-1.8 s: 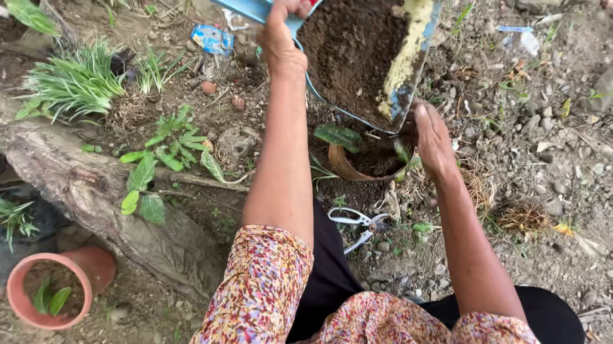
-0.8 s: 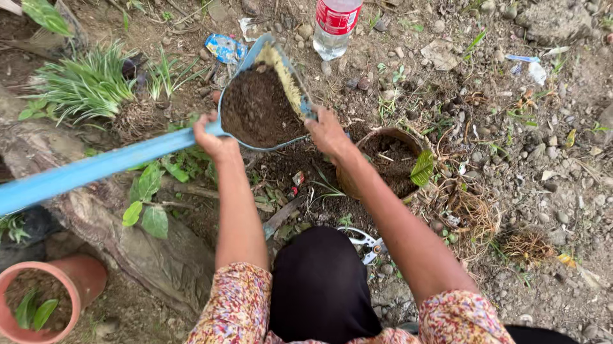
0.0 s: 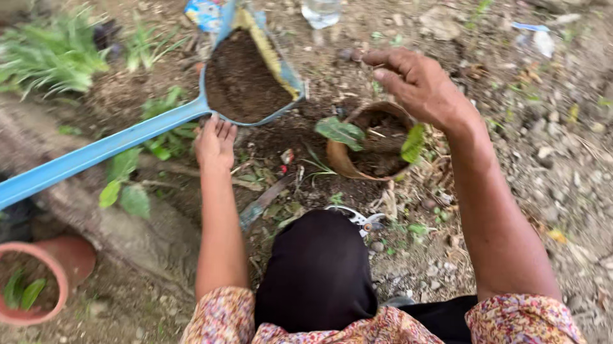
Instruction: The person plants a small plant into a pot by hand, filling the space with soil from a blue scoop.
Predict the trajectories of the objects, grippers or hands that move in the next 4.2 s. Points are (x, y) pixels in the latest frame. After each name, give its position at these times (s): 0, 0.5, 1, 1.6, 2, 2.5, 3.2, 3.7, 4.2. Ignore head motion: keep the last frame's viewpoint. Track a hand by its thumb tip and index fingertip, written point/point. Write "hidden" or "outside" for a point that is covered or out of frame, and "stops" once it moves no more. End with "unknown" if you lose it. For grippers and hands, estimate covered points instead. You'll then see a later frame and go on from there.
small broad-leaved plant: (374, 136) (431, 139) (424, 134) (422, 133) (419, 133) (404, 124) (406, 128) (399, 129) (397, 129)
left hand: (214, 115)/(217, 115) (373, 114)/(374, 120) (373, 118)/(375, 123) (383, 121)/(381, 127) (373, 123)/(377, 119) (377, 120)/(376, 109) (381, 124)/(386, 121) (385, 129)/(391, 120) (372, 135)/(376, 138)
right hand: (375, 75)/(367, 61) (420, 138)/(416, 132) (409, 155)/(413, 138) (414, 144)/(413, 140) (412, 150)/(417, 145) (398, 125)/(399, 128) (408, 129)/(408, 129) (384, 116)/(382, 120) (379, 128)/(377, 117)

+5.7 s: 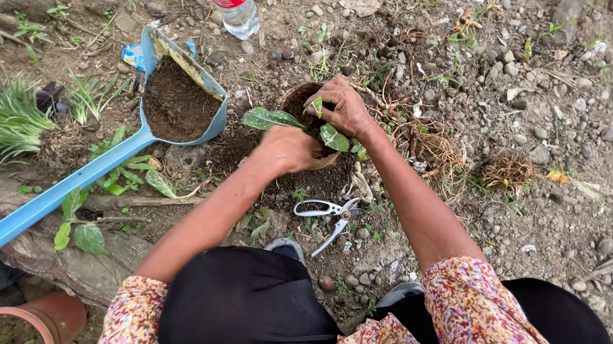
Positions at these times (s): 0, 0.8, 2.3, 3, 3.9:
small broad-leaved plant: (311, 120) (312, 116) (297, 113) (303, 119) (301, 112)
left hand: (305, 152)/(315, 152) (284, 138)/(274, 143) (276, 134)/(269, 118) (284, 132)/(287, 130) (280, 136)/(283, 135)
right hand: (307, 114)/(308, 106) (312, 110)/(312, 106) (339, 109)/(326, 100) (312, 122)/(307, 115) (332, 111)/(320, 104)

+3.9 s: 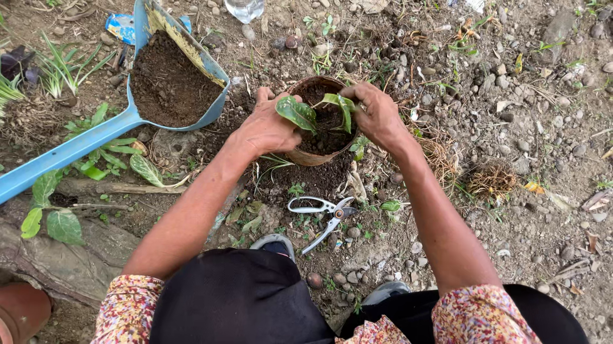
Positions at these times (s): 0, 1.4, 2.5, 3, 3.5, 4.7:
small broad-leaved plant: (318, 109) (347, 113) (326, 108) (322, 105) (322, 102) (327, 99)
left hand: (295, 132)/(298, 132) (329, 122)/(328, 118) (304, 134)/(298, 141) (319, 144)/(299, 139) (343, 152)/(331, 145) (347, 168)/(315, 142)
right hand: (351, 111)/(339, 103) (352, 138)/(351, 129) (341, 117)/(345, 126) (341, 117)/(348, 126) (341, 112)/(344, 114) (346, 112)/(344, 111)

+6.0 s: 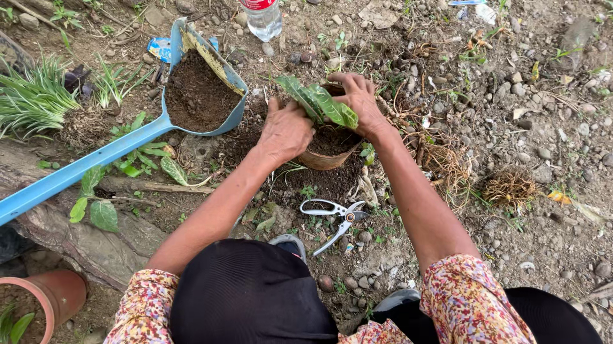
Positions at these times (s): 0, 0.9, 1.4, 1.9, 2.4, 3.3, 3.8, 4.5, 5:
small broad-leaved plant: (319, 104) (315, 110) (326, 104) (319, 109) (320, 114) (334, 111) (327, 110) stops
left hand: (310, 131)/(303, 131) (321, 145)/(307, 127) (315, 130)/(314, 107) (323, 136)/(313, 81) (313, 125)/(311, 102) (332, 113)/(337, 109) (324, 112)/(319, 107) (297, 111)/(293, 115) (325, 169)/(320, 160)
right hand: (325, 120)/(324, 101) (329, 118)/(326, 109) (332, 118)/(336, 114) (334, 112)/(338, 116) (341, 116)/(336, 110) (343, 110)/(342, 101) (356, 116)/(358, 120) (326, 155)/(342, 155) (333, 164)/(346, 132)

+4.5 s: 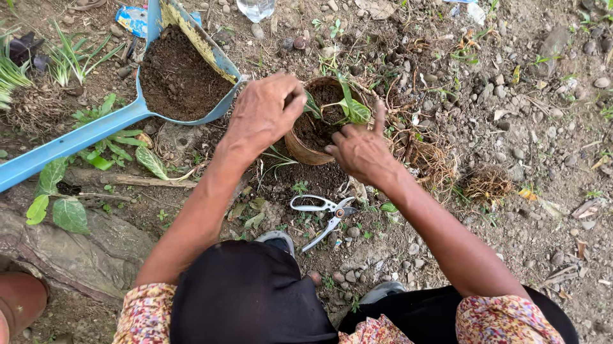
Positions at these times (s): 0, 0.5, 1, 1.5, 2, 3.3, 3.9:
blue long-handled scoop: (176, 80) (176, 80) (176, 80) (176, 80) (176, 80) (186, 72) (190, 69)
left hand: (303, 101)/(298, 105) (325, 164)/(319, 154) (334, 162)/(303, 118) (323, 146)/(319, 103) (333, 146)/(318, 113) (161, 24)/(173, 23) (203, 48)/(192, 35)
right hand: (327, 150)/(341, 149) (332, 158)/(346, 125) (348, 174)/(342, 109) (354, 170)/(333, 105) (357, 157)/(339, 108) (243, 76)/(260, 77) (250, 76)/(259, 77)

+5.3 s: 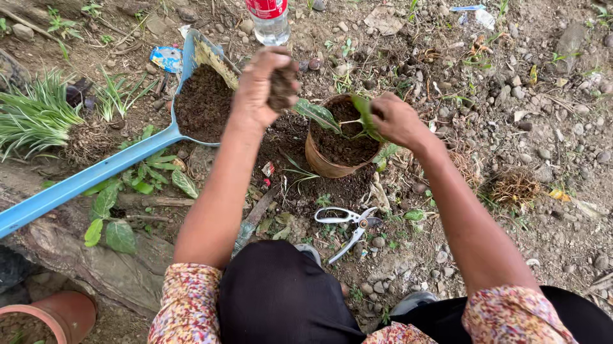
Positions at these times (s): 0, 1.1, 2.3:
small broad-leaved plant: (345, 120) (348, 105) (346, 108)
left hand: (287, 60)/(285, 58) (336, 107)/(337, 104) (318, 132)/(326, 133)
right hand: (368, 116)/(369, 119) (364, 100)/(354, 98) (366, 145)/(361, 135)

